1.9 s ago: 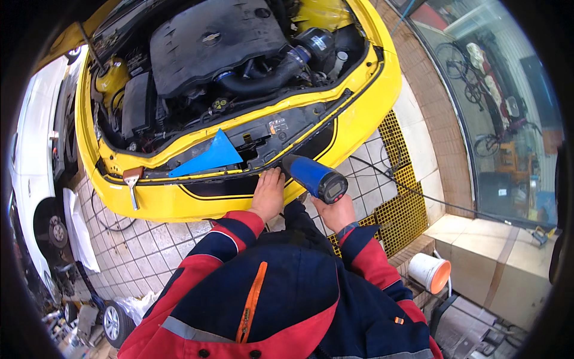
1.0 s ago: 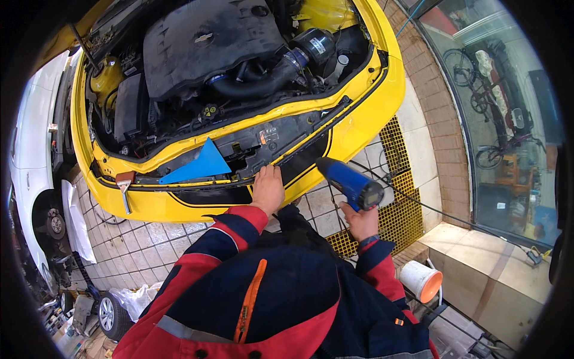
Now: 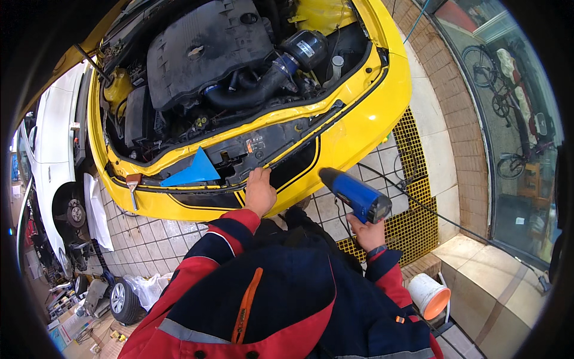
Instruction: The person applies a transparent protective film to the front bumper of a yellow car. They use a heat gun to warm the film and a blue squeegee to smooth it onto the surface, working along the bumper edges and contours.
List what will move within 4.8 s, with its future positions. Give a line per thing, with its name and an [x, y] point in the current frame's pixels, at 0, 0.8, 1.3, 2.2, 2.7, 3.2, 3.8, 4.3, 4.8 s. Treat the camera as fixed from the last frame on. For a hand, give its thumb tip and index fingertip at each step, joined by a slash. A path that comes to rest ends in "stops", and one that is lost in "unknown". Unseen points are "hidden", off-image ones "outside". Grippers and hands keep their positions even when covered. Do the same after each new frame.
blue heat gun: [355, 193] [305, 179] [357, 173] [400, 183] [366, 161] [321, 157] [406, 175] [385, 161] [357, 138]
left hand: [268, 186]/[269, 170] [263, 189]/[267, 175] [277, 181]/[278, 167] [282, 177]/[282, 161] [277, 174]/[278, 158] [282, 184]/[282, 168] [291, 173]/[290, 159] [295, 170]/[293, 155] [298, 166]/[297, 154]
right hand: [348, 215]/[351, 209] [303, 202]/[309, 194] [350, 197]/[357, 188] [393, 201]/[398, 205] [367, 187]/[369, 179] [330, 178]/[335, 170] [399, 195]/[404, 199] [383, 183]/[387, 184] [360, 161]/[360, 154]

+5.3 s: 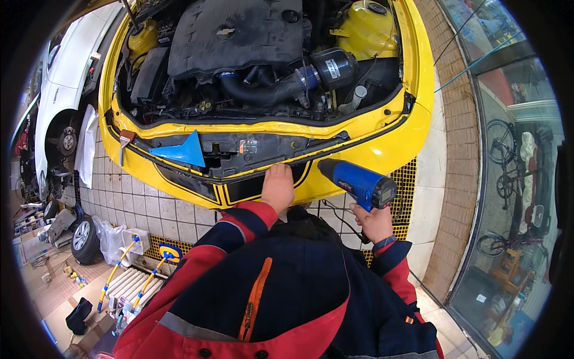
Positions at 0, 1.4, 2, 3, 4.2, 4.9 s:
blue heat gun: [357, 181] [393, 199] [353, 178] [254, 180] [369, 161] [400, 181]
left hand: [286, 180]/[286, 167] [298, 177]/[302, 162] [280, 193]/[277, 195] [243, 209]/[242, 203] [301, 179]/[302, 164] [307, 175]/[312, 160]
right hand: [350, 206]/[355, 199] [381, 219]/[386, 217] [353, 204]/[354, 195] [261, 203]/[272, 193] [367, 187]/[372, 182] [394, 205]/[398, 206]

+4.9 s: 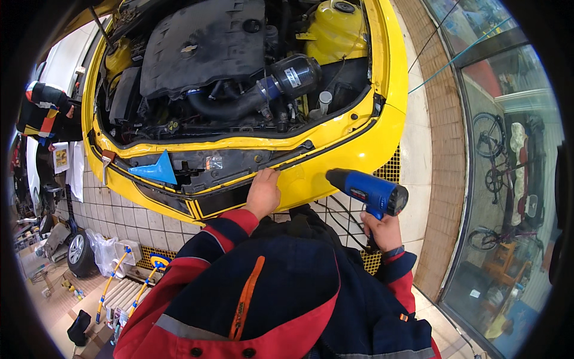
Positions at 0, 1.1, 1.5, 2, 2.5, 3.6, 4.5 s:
blue heat gun: [367, 189] [375, 176] [333, 179] [243, 195] [232, 199] [228, 186] [222, 190]
left hand: [273, 187]/[277, 172] [258, 190]/[260, 174] [284, 187]/[284, 170] [218, 226]/[217, 220] [206, 220]/[201, 200] [218, 207]/[218, 193] [184, 208]/[185, 194]
right hand: [361, 214]/[365, 215] [366, 202]/[370, 200] [333, 206]/[337, 201] [253, 219]/[256, 206] [234, 222]/[238, 208] [233, 215]/[240, 209] [221, 212]/[230, 213]

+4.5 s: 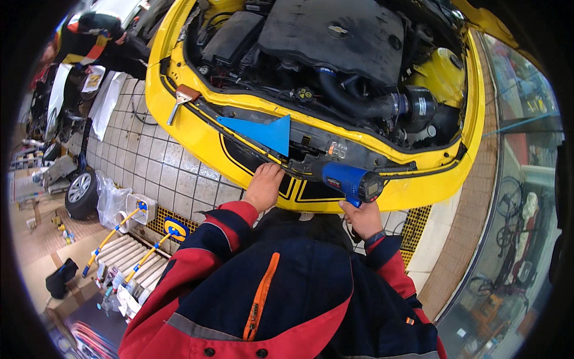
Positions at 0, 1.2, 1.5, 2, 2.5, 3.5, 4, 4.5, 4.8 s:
blue heat gun: [346, 180] [358, 192] [327, 185] [283, 172] [322, 189] [291, 176] [328, 199] [337, 204] [334, 200]
left hand: [276, 184]/[283, 170] [269, 185]/[274, 176] [253, 184]/[256, 181] [239, 172]/[244, 168] [247, 172]/[258, 157] [244, 178]/[253, 168] [255, 176]/[266, 162] [259, 171]/[268, 159] [260, 177]/[271, 166]
right hand: [340, 201]/[344, 204] [348, 214]/[351, 211] [314, 206]/[321, 203] [276, 197]/[286, 184] [306, 212]/[316, 205] [284, 197]/[294, 189] [312, 219]/[320, 214] [322, 224]/[329, 221] [318, 222]/[328, 215]

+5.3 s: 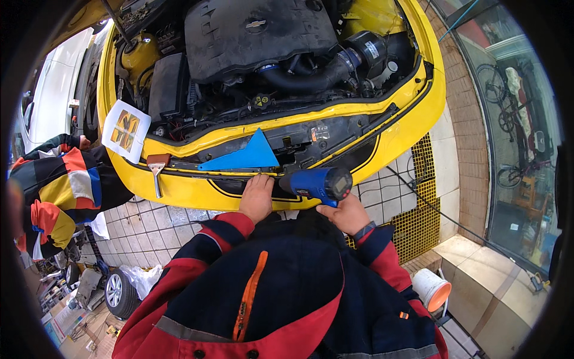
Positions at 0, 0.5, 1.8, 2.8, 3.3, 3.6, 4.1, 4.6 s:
blue heat gun: [315, 183] [318, 177] [374, 201] [384, 234] [370, 225] stops
left hand: [267, 194]/[273, 179] [272, 204]/[277, 196] [286, 184]/[277, 175] [286, 167]/[277, 169] [283, 192]/[286, 180] [289, 182]/[284, 178] [287, 182]/[281, 169] [286, 179]/[279, 173]
right hand: [321, 208]/[324, 197] [323, 202]/[324, 187] [368, 224]/[373, 222] [371, 251]/[374, 251] [358, 245]/[365, 238] stops

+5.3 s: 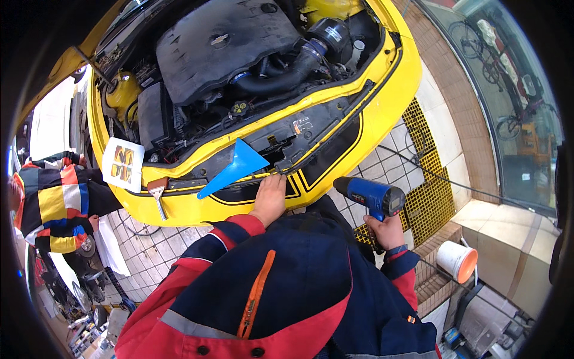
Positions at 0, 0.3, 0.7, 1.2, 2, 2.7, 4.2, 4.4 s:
blue heat gun: [370, 194] [365, 186] [355, 163] [370, 144] [363, 156] [283, 176] [237, 176] [243, 175]
left hand: [282, 191]/[284, 177] [285, 186]/[285, 182] [289, 191]/[288, 171] [289, 189]/[287, 177] [282, 191]/[281, 177] [251, 213]/[249, 204] [226, 209]/[228, 206] [227, 209]/[228, 203]
right hand: [364, 217]/[369, 208] [364, 212]/[368, 200] [352, 187]/[361, 189] [367, 173]/[368, 170] [358, 181]/[364, 185] [293, 203]/[295, 189] [249, 194]/[254, 180] [254, 194]/[260, 179]

